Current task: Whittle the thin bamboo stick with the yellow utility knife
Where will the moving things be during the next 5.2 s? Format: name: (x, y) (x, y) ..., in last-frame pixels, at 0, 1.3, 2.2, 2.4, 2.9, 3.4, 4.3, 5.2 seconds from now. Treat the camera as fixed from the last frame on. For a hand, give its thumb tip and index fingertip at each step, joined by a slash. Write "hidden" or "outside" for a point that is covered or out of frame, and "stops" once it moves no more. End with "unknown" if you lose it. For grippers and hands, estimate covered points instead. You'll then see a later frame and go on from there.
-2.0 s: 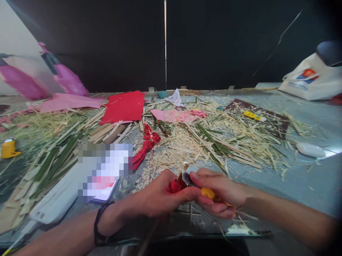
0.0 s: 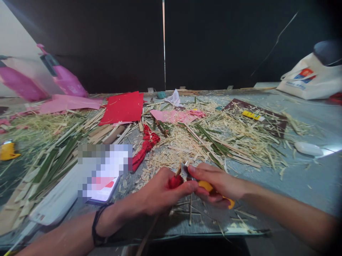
yellow utility knife: (207, 187) (207, 173) (209, 170) (208, 170) (211, 169) (211, 169) (208, 170) (206, 171)
thin bamboo stick: (159, 213) (157, 211) (156, 208) (156, 206) (162, 207) (173, 210) (156, 207) (156, 209)
small red cloth: (175, 182) (177, 186) (174, 182) (172, 183) (179, 181) (183, 190) (177, 180) (176, 178)
left hand: (199, 183)/(171, 198) (187, 187)/(175, 199) (181, 192)/(178, 200) (177, 183)/(176, 197) (195, 172)/(183, 186) (188, 173)/(180, 199) (191, 188)/(176, 202) (197, 180)/(174, 192)
right hand: (187, 167)/(204, 194) (185, 164)/(195, 173) (191, 154)/(198, 163) (191, 154)/(198, 162) (195, 151)/(203, 161) (192, 153)/(200, 162) (189, 158)/(196, 165) (187, 159)/(194, 169)

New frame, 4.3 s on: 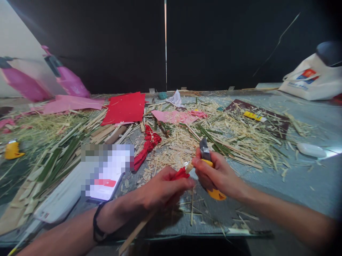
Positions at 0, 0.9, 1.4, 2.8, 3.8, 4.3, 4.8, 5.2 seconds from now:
yellow utility knife: (209, 171) (207, 171) (205, 175) (211, 192) (213, 165) (208, 189) stops
small red cloth: (179, 180) (178, 178) (178, 180) (177, 180) (173, 172) (176, 177) stops
left hand: (193, 188)/(178, 202) (199, 180)/(176, 192) (197, 188)/(178, 200) (200, 188)/(174, 197) (194, 170)/(173, 186) (200, 184)/(181, 193) (201, 189)/(175, 195) (202, 190)/(174, 195)
right hand: (191, 159)/(198, 166) (189, 160)/(196, 169) (187, 165)/(198, 181) (190, 173)/(206, 195) (200, 142)/(204, 163) (188, 170)/(205, 194) (187, 173)/(207, 196) (187, 173)/(206, 197)

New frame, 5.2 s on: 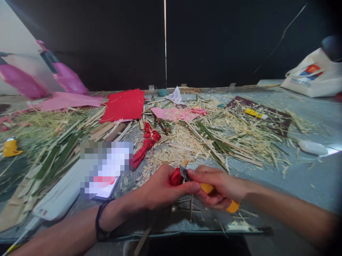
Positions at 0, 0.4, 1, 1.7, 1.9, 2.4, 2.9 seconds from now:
yellow utility knife: (209, 189) (208, 190) (206, 182) (204, 177) stops
small red cloth: (175, 178) (175, 176) (172, 170) stops
left hand: (202, 188)/(173, 193) (200, 184)/(178, 194) (193, 168)/(176, 186) (190, 164)/(175, 181) (191, 167)/(175, 184) (193, 169)/(174, 186) (193, 171)/(175, 189)
right hand: (187, 171)/(206, 195) (187, 167)/(202, 192) (190, 153)/(197, 178) (190, 155)/(191, 174) (189, 155)/(192, 176) (188, 157)/(197, 181) (187, 159)/(192, 180)

